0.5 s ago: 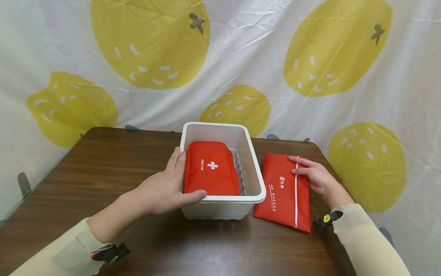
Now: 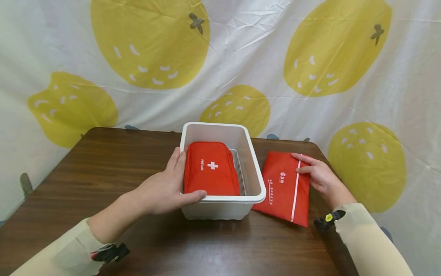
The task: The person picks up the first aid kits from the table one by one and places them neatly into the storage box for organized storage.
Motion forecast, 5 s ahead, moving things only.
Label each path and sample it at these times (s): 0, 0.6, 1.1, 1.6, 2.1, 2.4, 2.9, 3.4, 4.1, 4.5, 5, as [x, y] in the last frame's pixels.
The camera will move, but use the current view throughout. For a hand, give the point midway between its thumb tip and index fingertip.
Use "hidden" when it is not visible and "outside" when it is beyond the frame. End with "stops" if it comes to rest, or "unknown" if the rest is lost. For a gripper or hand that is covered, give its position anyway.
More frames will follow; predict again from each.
flat red pouch with white zipper: [283, 187] [289, 182] [298, 172] [307, 159] [304, 149] [293, 145] [271, 138] [244, 135] [217, 138] [212, 150] [214, 161]
right hand: [290, 158] [296, 152] [307, 143] [319, 132] [316, 122] [306, 117] [283, 108] [256, 105] [228, 105] [220, 116] [219, 128]

